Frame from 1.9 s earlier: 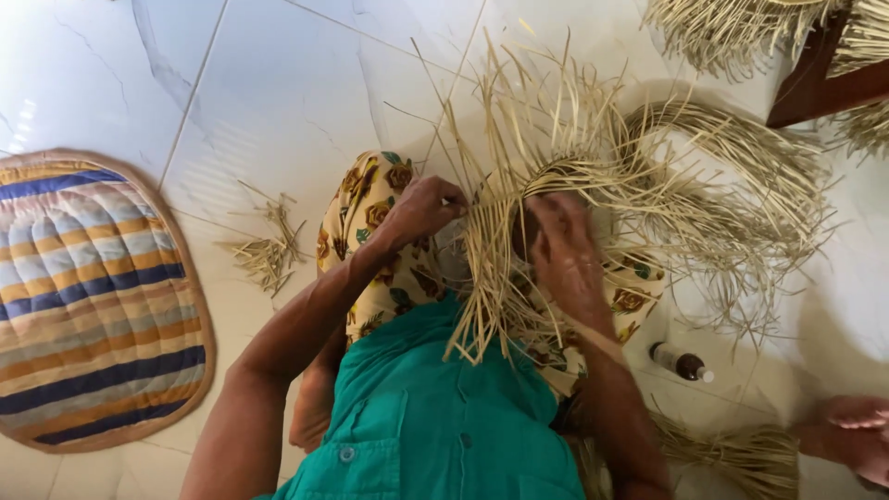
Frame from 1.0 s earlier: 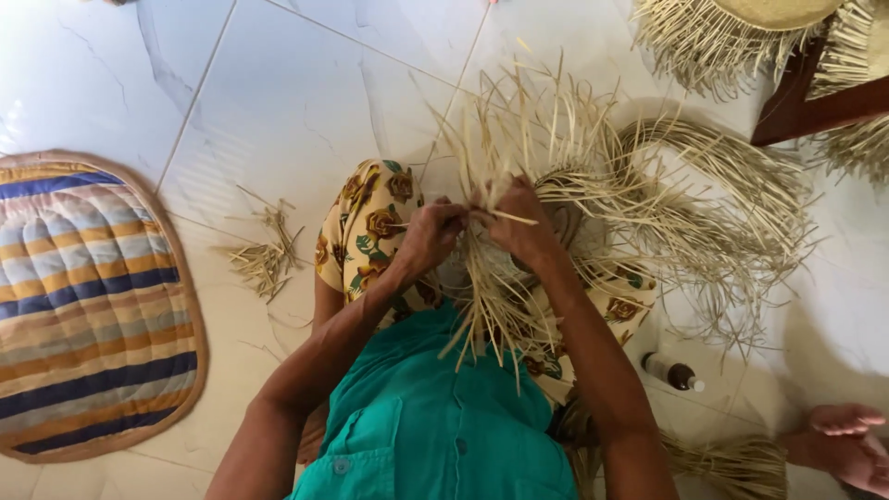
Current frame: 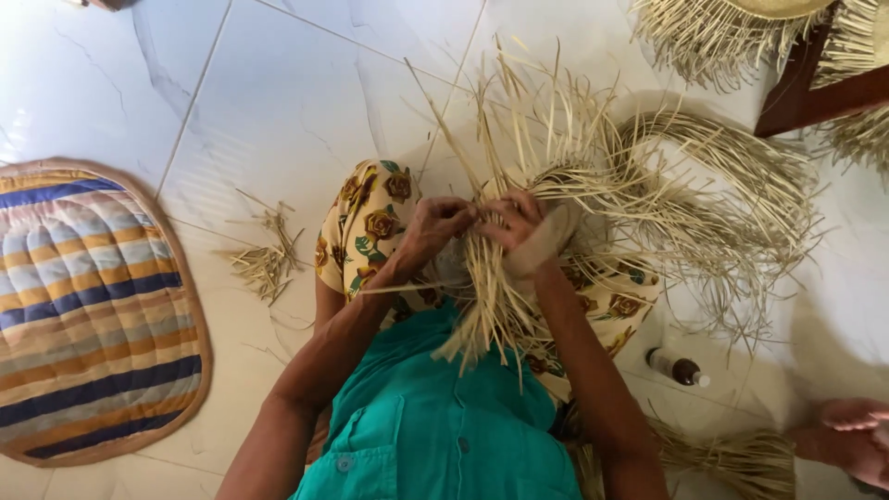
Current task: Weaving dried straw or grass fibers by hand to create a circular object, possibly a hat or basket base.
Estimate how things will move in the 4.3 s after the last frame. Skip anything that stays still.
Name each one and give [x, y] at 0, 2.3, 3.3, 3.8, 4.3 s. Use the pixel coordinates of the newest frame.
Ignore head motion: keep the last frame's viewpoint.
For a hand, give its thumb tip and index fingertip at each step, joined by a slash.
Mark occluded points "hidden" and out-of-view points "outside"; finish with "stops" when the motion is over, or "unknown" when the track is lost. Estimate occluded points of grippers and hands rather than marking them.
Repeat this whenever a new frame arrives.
left hand: [472, 213]/[471, 224] [495, 207]/[484, 218] [497, 207]/[493, 207] [495, 205]/[496, 208] [503, 202]/[506, 201]
right hand: [477, 235]/[474, 228] [488, 194]/[495, 181] [497, 205]/[506, 191] [506, 204]/[506, 195] [501, 190]/[508, 187]

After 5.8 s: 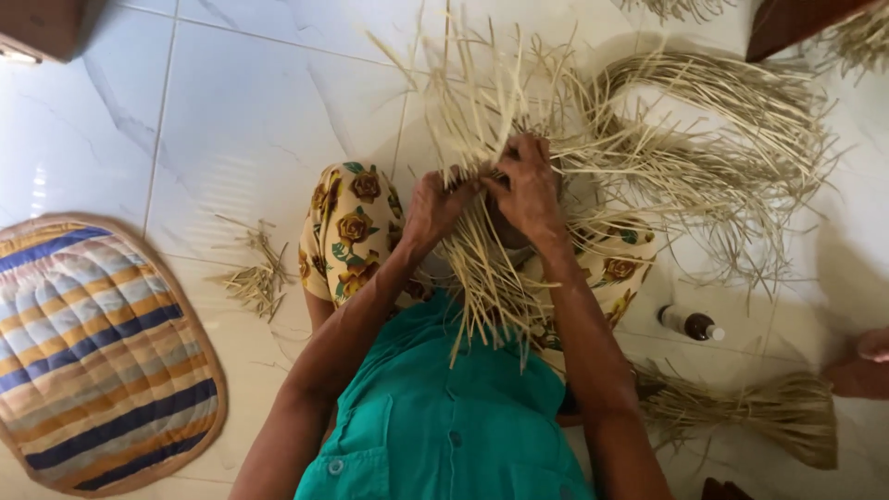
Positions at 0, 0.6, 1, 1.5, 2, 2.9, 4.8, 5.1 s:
left hand: [481, 183]/[467, 202] [489, 187]/[468, 204] [486, 178]/[474, 192] [490, 178]/[466, 199] [497, 179]/[468, 196] [485, 176]/[460, 199] [434, 208]/[435, 212] [440, 207]/[440, 207]
right hand: [482, 183]/[490, 172] [488, 150]/[499, 147] [486, 172]/[491, 162] [497, 224]/[492, 218] [519, 183]/[521, 176] [485, 170]/[484, 167] [506, 223]/[479, 177] [470, 201]/[475, 193]

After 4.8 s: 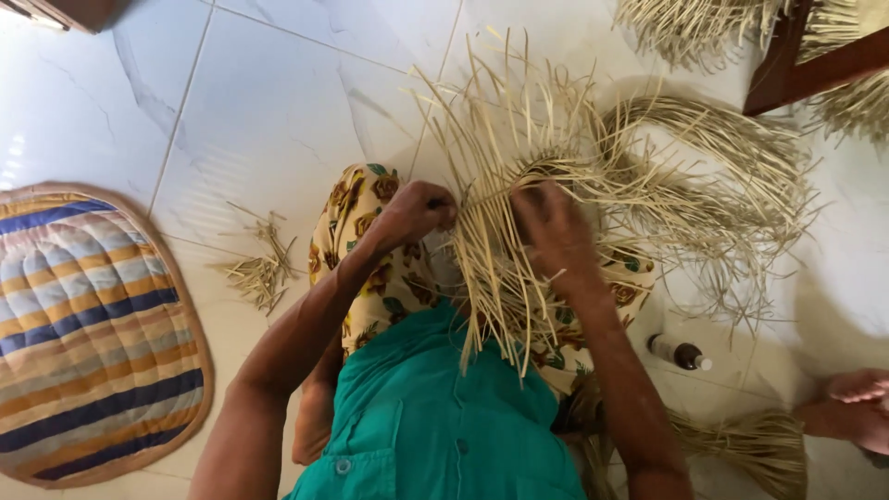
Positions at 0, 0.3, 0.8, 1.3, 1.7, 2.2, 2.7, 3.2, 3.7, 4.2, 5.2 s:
left hand: [456, 213]/[457, 218] [461, 213]/[460, 214] [463, 210]/[465, 224] [461, 206]/[464, 208] [467, 202]/[466, 202] [467, 198]/[465, 206] [472, 203]/[467, 211] [481, 198]/[474, 209] [486, 200]/[475, 204] [486, 196]/[478, 207] [490, 195]/[488, 199]
right hand: [524, 235]/[507, 188] [494, 210]/[500, 203] [479, 208]/[482, 196] [461, 200]/[491, 200] [475, 219]/[469, 207] [476, 220]/[471, 215] [470, 203]/[494, 205] [471, 192]/[502, 171] [471, 193]/[500, 182] [490, 195]/[487, 195] [487, 196]/[502, 186]

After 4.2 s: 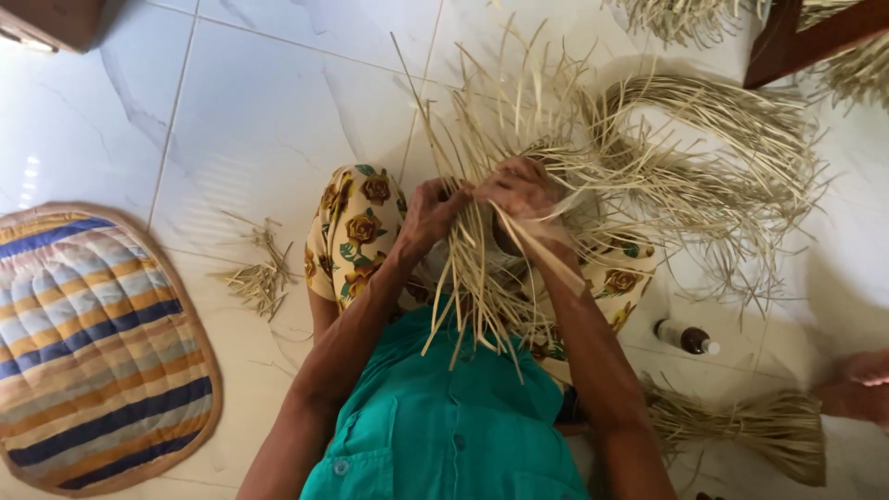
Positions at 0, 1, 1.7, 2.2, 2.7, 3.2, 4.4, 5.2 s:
left hand: [473, 192]/[467, 204] [476, 190]/[475, 195] [476, 192]/[470, 202] [492, 191]/[473, 210] [495, 185]/[475, 203] [488, 192]/[475, 200] [486, 186]/[477, 199] [407, 125]/[426, 144]
right hand: [477, 191]/[474, 190] [475, 191]/[491, 180] [483, 196]/[488, 195] [484, 173]/[497, 169] [483, 203]/[490, 175] [491, 178]/[499, 179] [493, 185]/[498, 184] [477, 278]/[470, 294]

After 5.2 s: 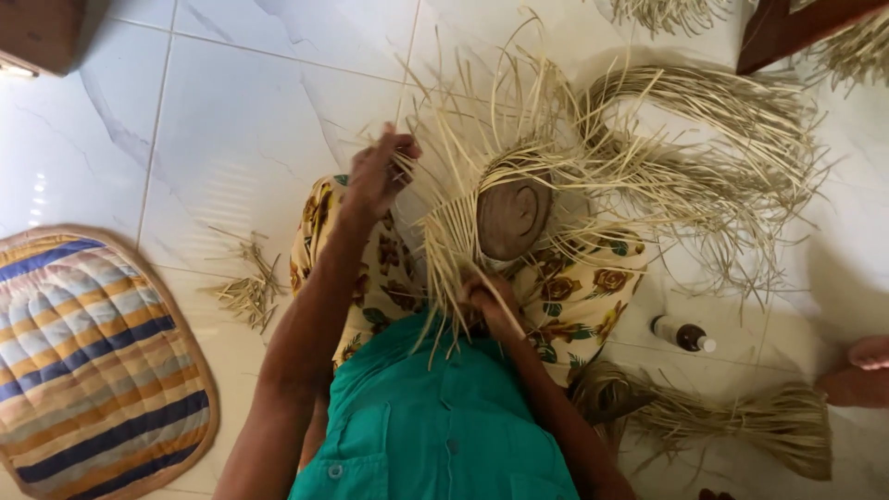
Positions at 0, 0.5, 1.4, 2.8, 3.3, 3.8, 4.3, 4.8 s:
single long straw strand: hidden hidden hidden [569, 135] [471, 150] [536, 193] [410, 224] hidden
left hand: [388, 125]/[409, 143] [339, 176]/[349, 179] [392, 172]/[408, 165] [263, 170]/[269, 161] [459, 159]/[461, 157] [534, 220]/[519, 174] [456, 435]/[502, 420] [398, 237]/[395, 209]
right hand: [467, 277]/[462, 293] [679, 214]/[666, 227] [759, 208]/[760, 200] unknown

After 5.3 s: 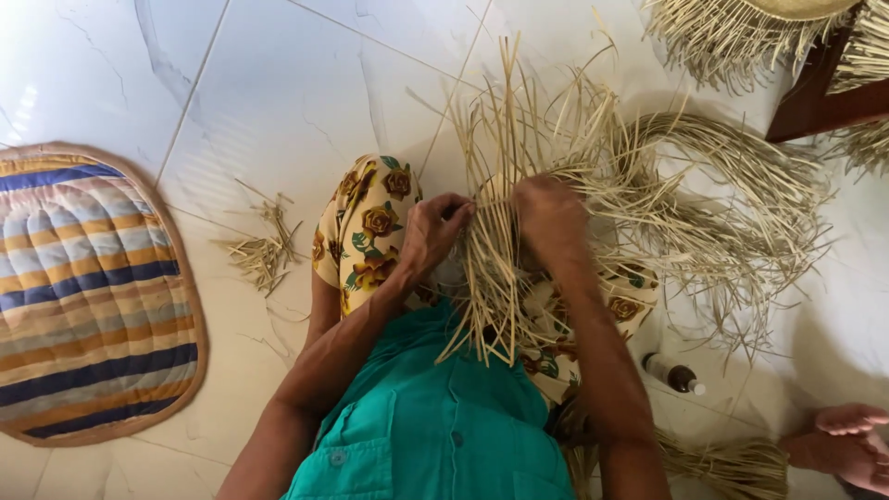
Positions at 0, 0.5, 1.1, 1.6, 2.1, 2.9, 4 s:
left hand: [472, 208]/[474, 207] [474, 213]/[472, 207] [468, 210]/[473, 205] [471, 208]/[474, 201] [476, 208]/[476, 207] [484, 202]/[475, 209] [497, 197]/[492, 196]
right hand: [522, 200]/[525, 197] [491, 214]/[479, 204] [478, 213]/[481, 199] [475, 197]/[479, 185] [496, 201]/[486, 190] [482, 194]/[491, 177] [512, 173]/[523, 167]

